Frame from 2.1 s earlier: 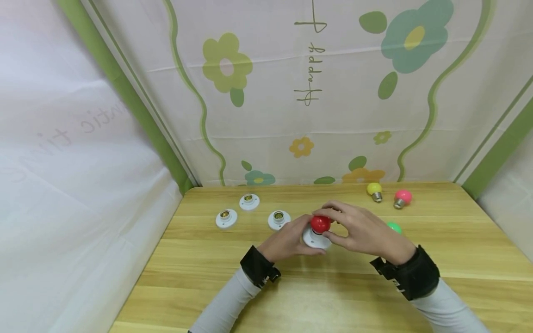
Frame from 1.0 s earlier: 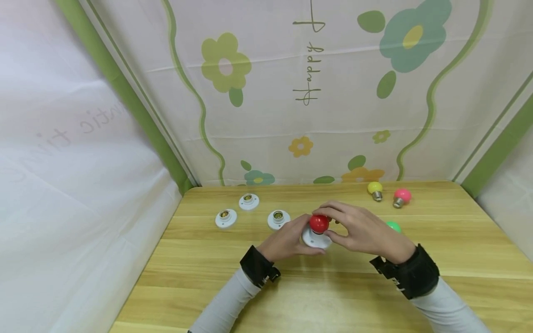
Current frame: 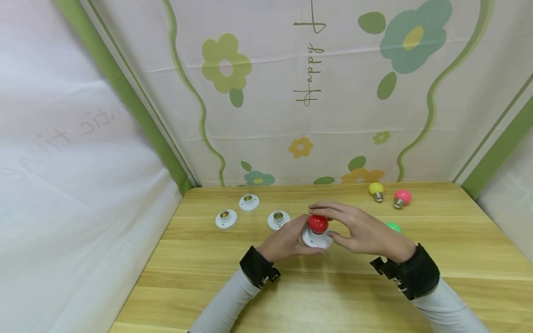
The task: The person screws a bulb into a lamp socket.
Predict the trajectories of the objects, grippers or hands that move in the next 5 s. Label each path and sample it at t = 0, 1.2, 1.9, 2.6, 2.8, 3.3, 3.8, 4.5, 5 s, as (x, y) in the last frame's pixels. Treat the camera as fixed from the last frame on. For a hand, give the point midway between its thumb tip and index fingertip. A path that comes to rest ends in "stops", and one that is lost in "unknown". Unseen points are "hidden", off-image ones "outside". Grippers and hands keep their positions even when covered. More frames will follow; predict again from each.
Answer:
red light bulb: (318, 224) (320, 225) (320, 226) (319, 224) (319, 224) (319, 223) (319, 224) (323, 222) (329, 218)
white lamp socket: (316, 239) (317, 240) (317, 241) (317, 239) (316, 238) (316, 238) (316, 238) (320, 237) (327, 233)

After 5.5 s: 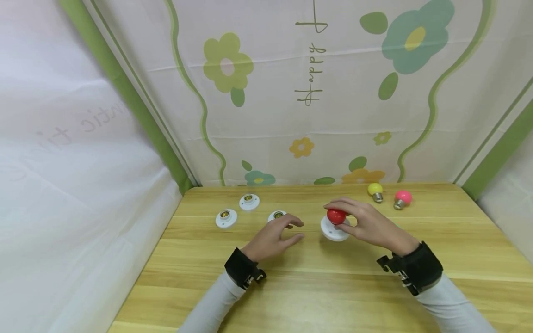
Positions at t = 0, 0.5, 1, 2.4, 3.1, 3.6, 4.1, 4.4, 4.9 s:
red light bulb: (336, 216) (345, 215) (350, 215) (353, 218) stops
white lamp socket: (335, 230) (343, 229) (348, 229) stops
left hand: (304, 233) (300, 234) (296, 237) (296, 237) (294, 235) (283, 224) (279, 218) (277, 217) (280, 220)
right hand: (332, 220) (341, 219) (348, 219) (350, 222) (353, 219) (364, 217) (372, 223) (378, 226) (382, 230)

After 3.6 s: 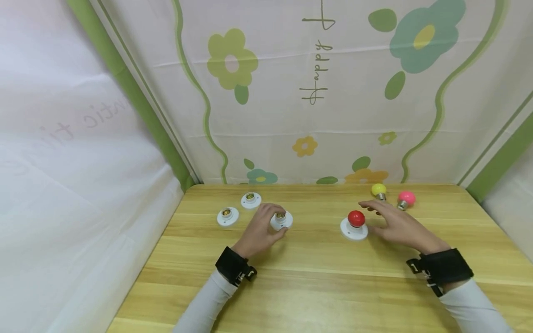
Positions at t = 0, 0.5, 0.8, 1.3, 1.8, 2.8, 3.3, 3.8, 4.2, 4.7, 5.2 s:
green light bulb: hidden (389, 230) (389, 230) (390, 230) (389, 230) (387, 224) (387, 218) (383, 214) (378, 211) (372, 210) (364, 211)
white lamp socket: (281, 219) (281, 219) (281, 219) (282, 218) (281, 219) (283, 220) (283, 219) (285, 220) (287, 220) (291, 220) (294, 222)
left hand: (286, 223) (281, 218) (280, 216) (282, 220) (281, 222) (283, 223) (284, 223) (287, 223) (289, 223) (294, 224) (297, 225)
right hand: (368, 218) (376, 224) (381, 227) (386, 231) (386, 235) (385, 227) (387, 221) (384, 215) (378, 214) (372, 214) (365, 214)

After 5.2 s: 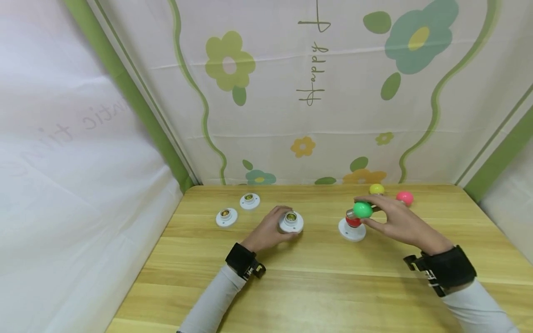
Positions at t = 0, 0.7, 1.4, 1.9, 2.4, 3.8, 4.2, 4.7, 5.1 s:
green light bulb: (361, 211) (353, 212) (343, 211) (337, 211) (331, 212) (319, 218) stops
white lamp socket: (291, 222) (297, 223) (302, 225) (304, 227) (307, 228) (314, 232) stops
left hand: (295, 225) (301, 226) (307, 229) (309, 230) (313, 232) (321, 234) stops
right hand: (362, 214) (354, 215) (345, 214) (338, 214) (331, 216) (318, 221) stops

